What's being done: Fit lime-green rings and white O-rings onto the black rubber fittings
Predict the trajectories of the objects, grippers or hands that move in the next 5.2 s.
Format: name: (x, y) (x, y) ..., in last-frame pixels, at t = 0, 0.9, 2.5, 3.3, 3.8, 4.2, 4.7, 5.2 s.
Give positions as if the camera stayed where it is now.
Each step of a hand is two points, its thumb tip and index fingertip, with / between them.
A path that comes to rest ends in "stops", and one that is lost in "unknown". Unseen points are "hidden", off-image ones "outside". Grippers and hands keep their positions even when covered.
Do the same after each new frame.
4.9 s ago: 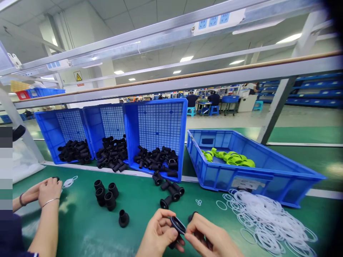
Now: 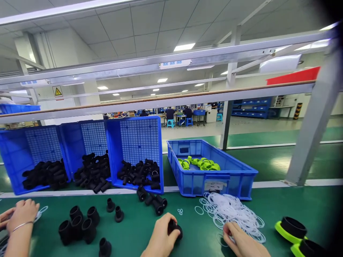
black flanged rubber fitting: (174, 231) (163, 234) hidden hidden hidden hidden hidden hidden
black flanged rubber fitting: (142, 193) (142, 193) (142, 193) (142, 193) (139, 203) (151, 222) (162, 234) (156, 228)
white O-ring: (224, 241) (160, 220) hidden hidden hidden hidden hidden hidden
white O-ring: (199, 210) (199, 210) (199, 210) (199, 210) (187, 209) (177, 208) (165, 227) (159, 226)
left hand: (177, 235)/(178, 228) (167, 242)/(162, 221) (105, 201)/(107, 198) (137, 203)/(142, 194) (143, 209)/(140, 202) (156, 217)/(154, 218) (171, 245)/(165, 230) (163, 237)/(160, 226)
right hand: (225, 230)/(226, 238) (162, 219)/(161, 222) unknown

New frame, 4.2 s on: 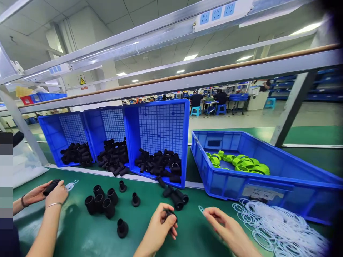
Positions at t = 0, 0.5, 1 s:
black flanged rubber fitting: (170, 219) (183, 237) (175, 228)
white O-ring: (203, 211) (186, 229) (179, 226)
left hand: (175, 215)/(173, 212) (192, 248)/(185, 228) (183, 235)/(179, 222)
right hand: (204, 213)/(204, 219) (187, 226)/(191, 238) (184, 231)/(187, 244)

